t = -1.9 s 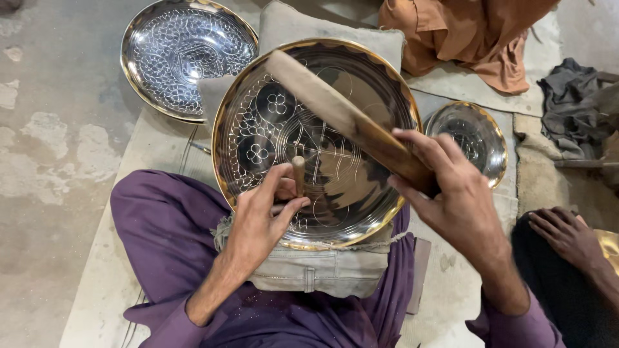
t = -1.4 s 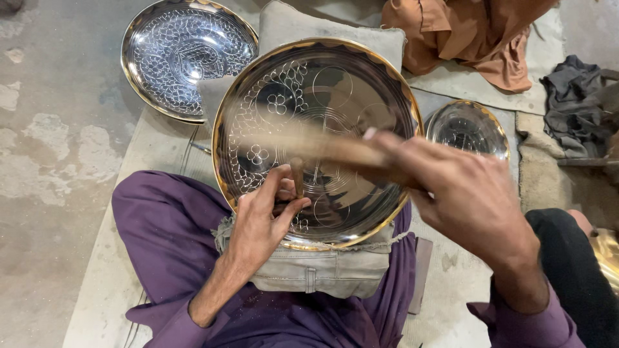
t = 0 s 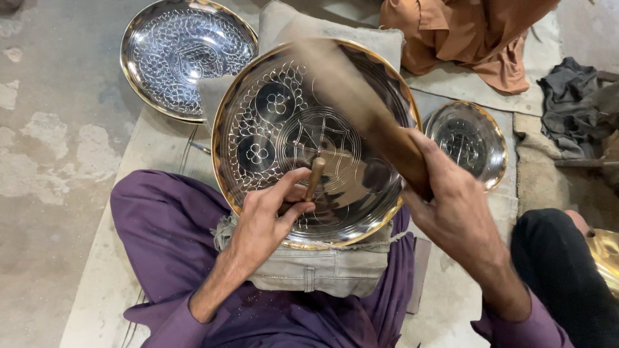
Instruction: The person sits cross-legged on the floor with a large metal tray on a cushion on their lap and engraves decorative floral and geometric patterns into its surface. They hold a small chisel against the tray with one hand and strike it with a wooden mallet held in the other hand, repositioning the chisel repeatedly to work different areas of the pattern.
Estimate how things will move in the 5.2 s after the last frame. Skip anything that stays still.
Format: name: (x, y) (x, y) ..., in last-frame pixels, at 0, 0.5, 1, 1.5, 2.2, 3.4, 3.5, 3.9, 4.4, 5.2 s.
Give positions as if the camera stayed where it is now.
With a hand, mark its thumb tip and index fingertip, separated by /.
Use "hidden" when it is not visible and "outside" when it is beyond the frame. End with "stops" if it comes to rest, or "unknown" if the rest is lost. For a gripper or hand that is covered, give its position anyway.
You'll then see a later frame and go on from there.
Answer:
long wooden mallet: (368, 114) (404, 135) (376, 158) (369, 139) (337, 140) (356, 142) (325, 125) (319, 137) (289, 112) (362, 147)
small wooden-handled chisel: (313, 180) (325, 184) (282, 171) (278, 176) (278, 176) (256, 183) (255, 183) (254, 186) (258, 187) (269, 185)
left hand: (311, 207)/(309, 170) (314, 209)/(323, 173) (290, 197)/(286, 160) (283, 203)/(274, 166) (281, 203)/(271, 164) (276, 198)/(246, 171) (276, 199)/(247, 175) (278, 200)/(245, 175) (281, 201)/(254, 183) (283, 200)/(261, 171)
right hand: (407, 186)/(407, 133) (416, 202)/(426, 157) (423, 207)/(421, 161) (401, 192)/(401, 140) (396, 168)/(376, 122) (382, 153)/(354, 114) (382, 150)/(356, 98) (368, 147)/(334, 110) (365, 147)/(329, 96) (388, 151)/(354, 116)

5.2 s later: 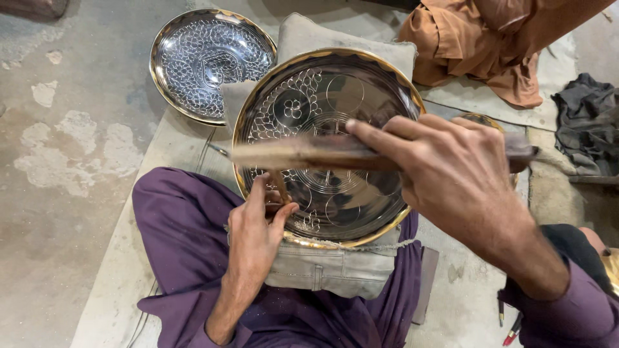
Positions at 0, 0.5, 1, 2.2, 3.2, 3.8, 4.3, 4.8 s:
long wooden mallet: (372, 154) (375, 169) (419, 233) (428, 166) (274, 279) (469, 287) (437, 241) (430, 274)
small wooden-handled chisel: (280, 188) (312, 185) (331, 203) (283, 175) (256, 139) (360, 195) (368, 224) (368, 231)
left hand: (294, 203)/(274, 174) (305, 211)/(308, 175) (312, 222)/(331, 187) (280, 204)/(283, 163) (264, 170)/(257, 127) (342, 220)/(363, 187) (342, 228)/(378, 215) (338, 226)/(374, 218)
right hand: (398, 158)/(366, 123) (417, 210)/(410, 158) (406, 277)/(428, 246) (396, 205)/(424, 179) (323, 311)/(319, 280) (391, 273)/(402, 274) (406, 271)/(420, 269) (419, 277)/(433, 265)

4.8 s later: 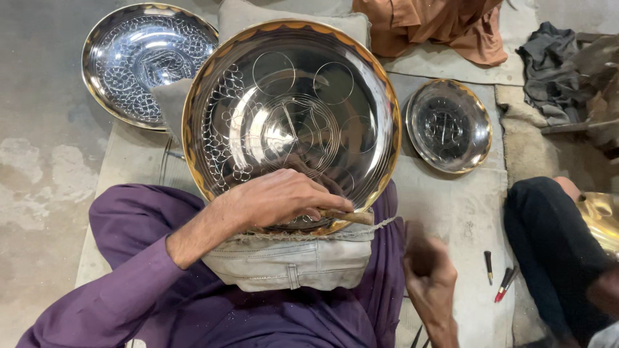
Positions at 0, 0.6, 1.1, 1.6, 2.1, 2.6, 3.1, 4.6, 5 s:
long wooden mallet: (418, 246) (423, 212) (421, 192) (344, 132) (355, 122) (403, 121) (446, 200) (402, 172) (361, 103)
small wooden-handled chisel: (348, 217) (339, 197) (290, 174) (283, 179) (290, 176) (313, 179) (331, 191) (287, 180) (290, 181)
left hand: (318, 215)/(353, 202) (315, 212)/(340, 186) (304, 198)/(292, 166) (302, 197)/(281, 170) (306, 198)/(286, 168) (309, 204)/(309, 169) (315, 215)/(331, 178) (299, 205)/(281, 171) (299, 208)/(283, 170)
right hand: (408, 251)/(419, 238) (418, 248)/(430, 228) (418, 238)/(440, 203) (405, 168)/(388, 117) (406, 143)/(382, 103) (441, 185)/(441, 125) (430, 223)/(441, 179) (414, 216)/(426, 175) (411, 158)/(392, 105)

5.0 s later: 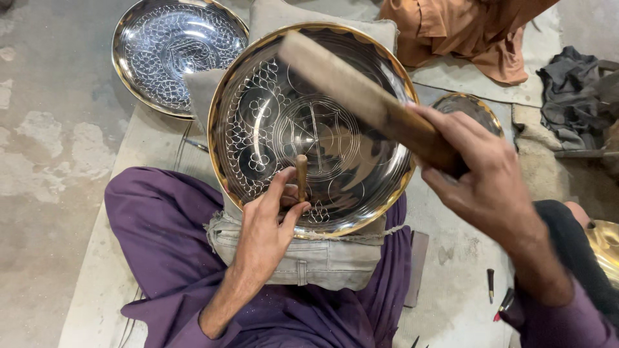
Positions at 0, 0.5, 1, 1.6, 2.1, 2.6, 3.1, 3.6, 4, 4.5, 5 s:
long wooden mallet: (381, 109) (347, 108) (388, 142) (348, 120) (390, 115) (431, 195) (486, 263) (438, 203) (398, 222) (408, 234) (436, 258)
small wooden-handled chisel: (302, 179) (288, 182) (290, 181) (294, 181) (313, 178) (338, 193) (330, 171) (340, 191) (348, 205) (350, 203) (352, 215)
left hand: (307, 207)/(295, 168) (305, 203)/(285, 175) (308, 202)/(286, 173) (310, 202)/(290, 170) (316, 206)/(309, 168) (321, 216)/(341, 181) (319, 199)/(333, 165) (320, 210)/(344, 176) (323, 214)/(353, 197) (324, 212)/(355, 193) (322, 203)/(361, 199)
right hand: (424, 167)/(412, 113) (415, 146)/(386, 113) (414, 158)/(376, 121) (409, 150)/(374, 112) (430, 174)/(413, 126) (426, 230)/(440, 192) (413, 267)/(431, 255) (413, 249)/(433, 226) (412, 262)/(431, 233) (405, 267)/(427, 242) (406, 261)/(429, 245)

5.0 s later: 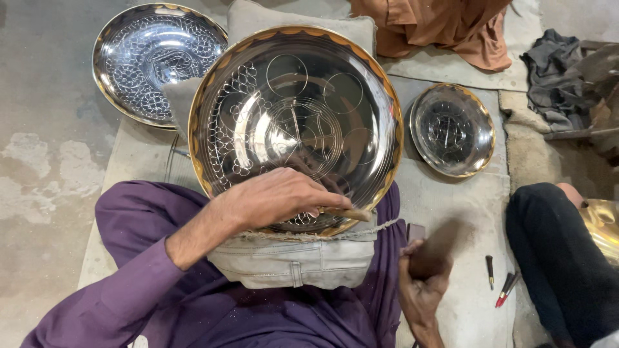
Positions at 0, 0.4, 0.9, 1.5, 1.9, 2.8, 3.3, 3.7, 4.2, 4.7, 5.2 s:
long wooden mallet: (435, 249) (406, 210) (400, 186) (397, 186) (368, 133) (384, 110) (374, 150) (360, 147) (376, 154) (414, 195) (398, 193)
small wooden-handled chisel: (346, 213) (342, 199) (334, 187) (300, 165) (290, 168) (311, 170) (315, 169) (318, 170) (327, 176) (338, 189) (341, 193)
left hand: (316, 203)/(354, 196) (318, 209)/(342, 188) (308, 200)/(333, 173) (301, 189)/(303, 158) (300, 190)/(286, 158) (309, 197)/(309, 162) (307, 194)/(314, 160) (310, 193)/(315, 161) (312, 198)/(324, 165) (315, 207)/(339, 178) (316, 205)/(346, 179)
right hand: (405, 255)/(427, 237) (409, 243)/(422, 220) (411, 223)/(423, 199) (412, 225)/(420, 190) (420, 172)/(416, 126) (415, 172)/(403, 125) (420, 195)/(415, 151) (410, 182)/(404, 141) (418, 196)/(420, 162) (408, 225)/(416, 206) (405, 233)/(423, 209)

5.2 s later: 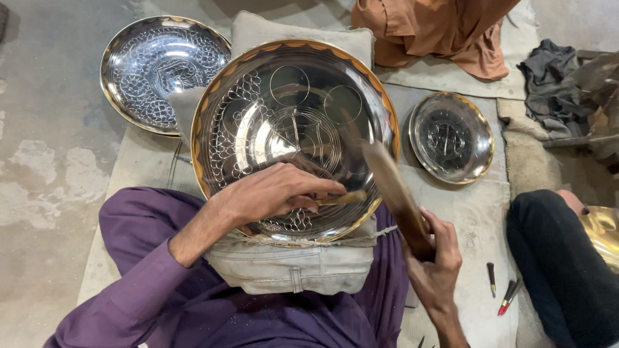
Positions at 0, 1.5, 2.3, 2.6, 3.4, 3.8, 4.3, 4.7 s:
long wooden mallet: (399, 200) (387, 163) (356, 160) (381, 136) (329, 111) (325, 132) (329, 142) (352, 105)
small wooden-handled chisel: (341, 199) (326, 184) (319, 180) (297, 174) (292, 172) (290, 169) (291, 167) (309, 167)
left hand: (317, 211)/(346, 186) (311, 204)/(327, 169) (307, 200)/(319, 170) (307, 197)/(297, 163) (303, 194)/(289, 159) (304, 190)/(284, 157) (302, 189)/(289, 156) (307, 192)/(306, 158)
right hand: (405, 240)/(423, 215) (413, 219)/(425, 182) (405, 216)/(400, 171) (399, 198)/(419, 155) (406, 159)/(384, 99) (387, 162)/(366, 106) (384, 159)/(360, 108) (406, 166)/(389, 113)

